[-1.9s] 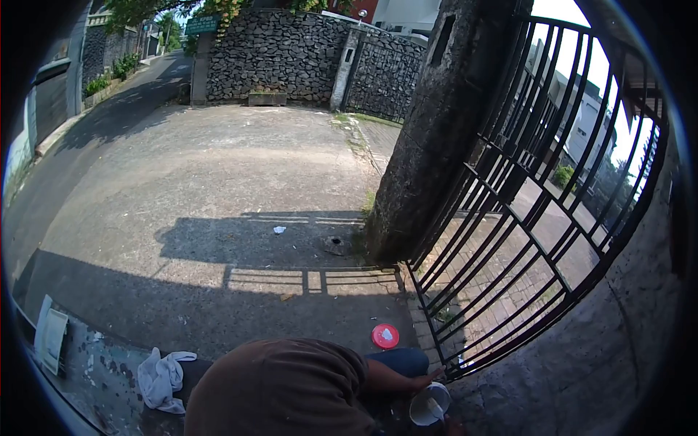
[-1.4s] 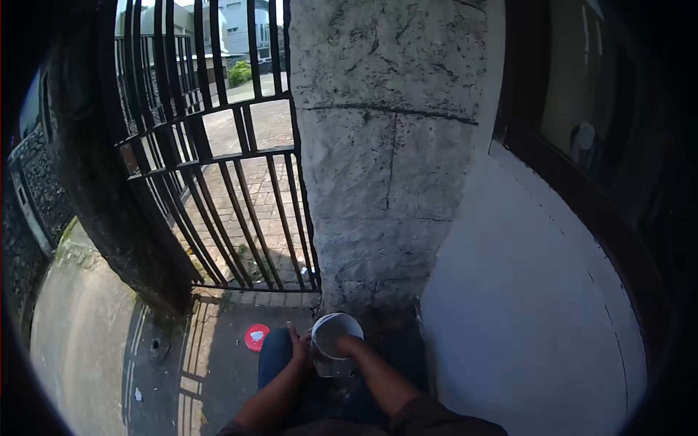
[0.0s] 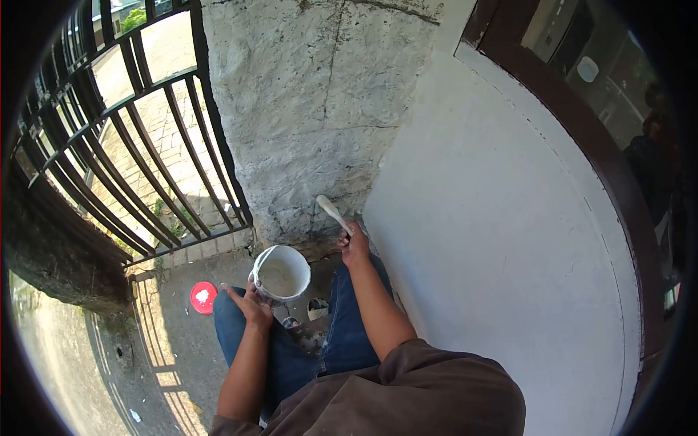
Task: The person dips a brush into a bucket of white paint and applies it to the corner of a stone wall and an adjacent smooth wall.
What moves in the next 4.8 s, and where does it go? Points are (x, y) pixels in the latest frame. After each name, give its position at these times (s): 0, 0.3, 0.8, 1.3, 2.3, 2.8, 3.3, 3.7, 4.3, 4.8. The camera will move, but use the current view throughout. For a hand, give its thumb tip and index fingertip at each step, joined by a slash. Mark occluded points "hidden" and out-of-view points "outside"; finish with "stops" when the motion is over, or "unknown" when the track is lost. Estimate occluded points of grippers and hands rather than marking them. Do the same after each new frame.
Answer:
white paintbrush: (333, 213) (349, 199) (350, 194) (344, 195) (341, 206) (351, 188) (356, 186) (359, 178) (353, 183) (350, 185)
right hand: (347, 222)/(341, 221) (357, 213)/(355, 214) (357, 209)/(354, 204) (354, 209)/(351, 205) (345, 223)/(347, 210) (355, 212)/(358, 194) (357, 211)/(359, 194) (358, 203)/(363, 186) (352, 200)/(355, 185) (349, 205)/(350, 191)

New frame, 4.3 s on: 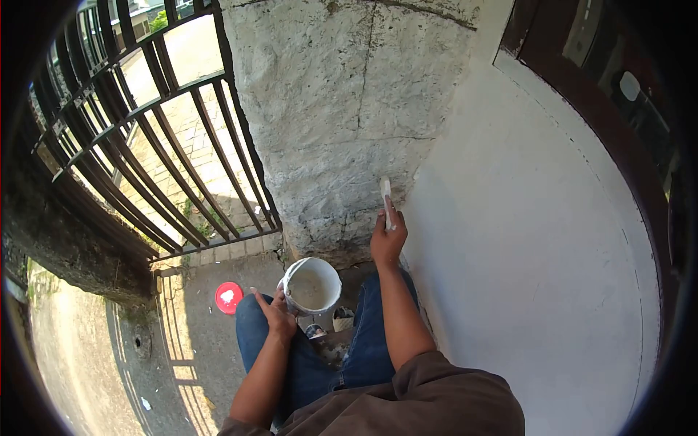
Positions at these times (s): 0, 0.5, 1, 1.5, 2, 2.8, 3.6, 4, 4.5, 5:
right hand: (385, 214)/(389, 198) (381, 218)/(383, 205) (384, 214)/(385, 202) (379, 215)/(382, 203) (376, 207)/(380, 193) (376, 218)/(380, 204) (397, 204)/(393, 201) (404, 206)/(399, 201) (381, 217)/(380, 212) (383, 217)/(381, 212)

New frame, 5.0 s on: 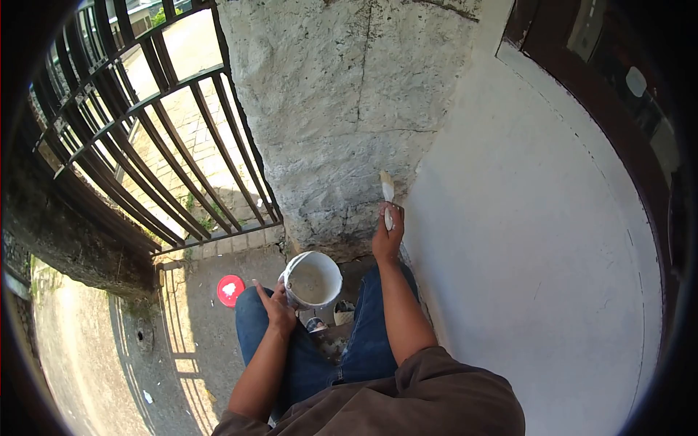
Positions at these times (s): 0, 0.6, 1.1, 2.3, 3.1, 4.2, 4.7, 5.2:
white paintbrush: (388, 193) (391, 191) (388, 189) (393, 199) (380, 211) (369, 224) (346, 230) (337, 261)
left hand: (255, 284)/(290, 274) (255, 284)/(290, 274) (256, 284)/(290, 275) (255, 285)/(289, 275) (255, 284)/(291, 276) (262, 282)/(286, 279) (265, 280)/(284, 278) (255, 285)/(274, 275)
right hand: (383, 210)/(382, 206) (384, 209)/(383, 200) (380, 209)/(378, 198) (400, 210)/(398, 208) (385, 214)/(378, 218) (365, 222)/(363, 224) (347, 231)/(344, 230) (348, 259)/(343, 257)

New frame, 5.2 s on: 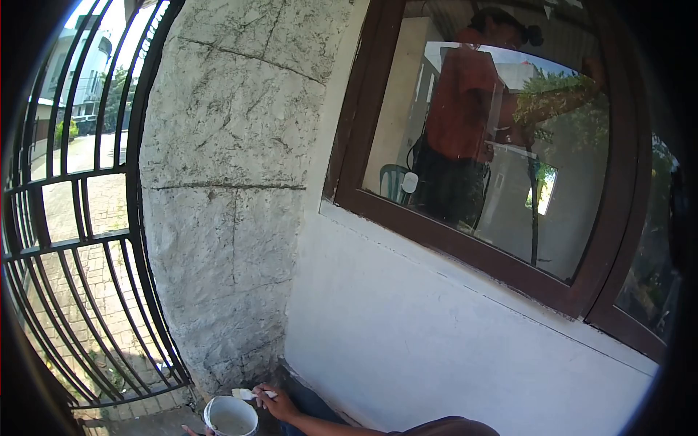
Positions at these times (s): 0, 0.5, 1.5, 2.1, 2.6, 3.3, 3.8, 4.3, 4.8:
white paint bucket: (231, 417) (229, 418) (226, 418) (222, 412) (216, 404) (224, 402) (228, 406) stops
white paintbrush: (250, 393) (247, 419) (239, 424) (240, 426) (228, 409) (233, 415) (231, 411) (230, 406) (235, 411)
right hand: (258, 389)/(253, 390) (247, 423)/(248, 420) (238, 425)/(243, 423) (242, 427)/(244, 427) (234, 414)/(229, 408) (231, 418)/(231, 416) (243, 418)/(241, 414) (228, 409)/(226, 405) (243, 416)/(241, 415)

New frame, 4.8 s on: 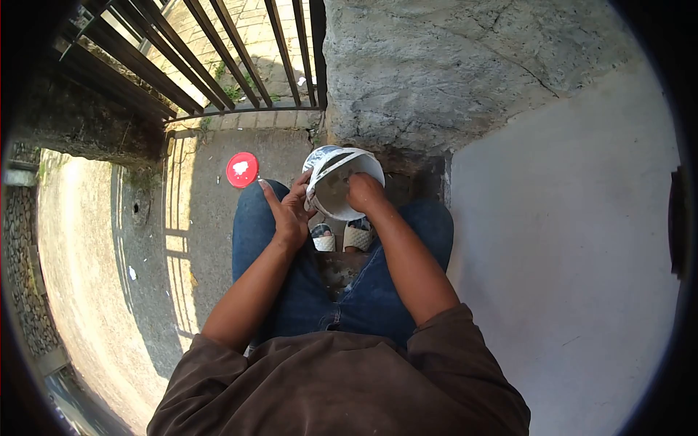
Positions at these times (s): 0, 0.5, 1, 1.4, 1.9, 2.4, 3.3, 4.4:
white paintbrush: (348, 180) (345, 185) (343, 189) (341, 193) (360, 183) (387, 169) (498, 140) (506, 138)
right hand: (352, 191)/(351, 187) (347, 184)/(346, 182) (353, 183)/(352, 180) (351, 193)/(352, 191) (347, 199)/(348, 196) (414, 182)/(403, 174) (507, 163)/(500, 152) (512, 173)/(508, 160)

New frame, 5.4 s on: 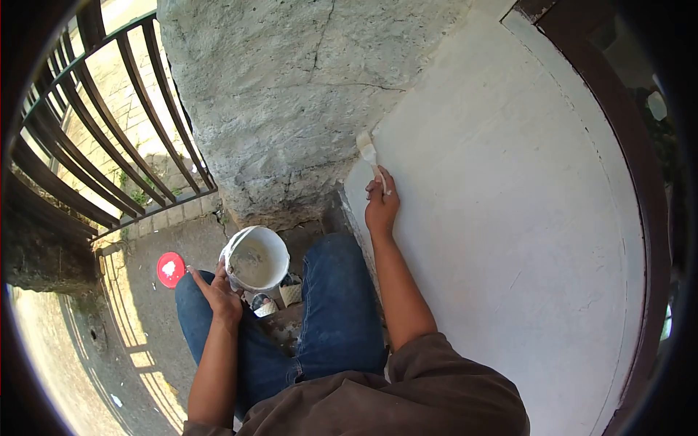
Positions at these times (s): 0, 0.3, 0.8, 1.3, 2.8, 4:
white paintbrush: (370, 156) (373, 148) (376, 145) (357, 155) (356, 165) (349, 177)
right hand: (379, 177)/(376, 168) (373, 178)/(376, 161) (377, 177)/(377, 157) (365, 185)/(362, 166) (365, 188)/(361, 169) (347, 194)/(344, 187)

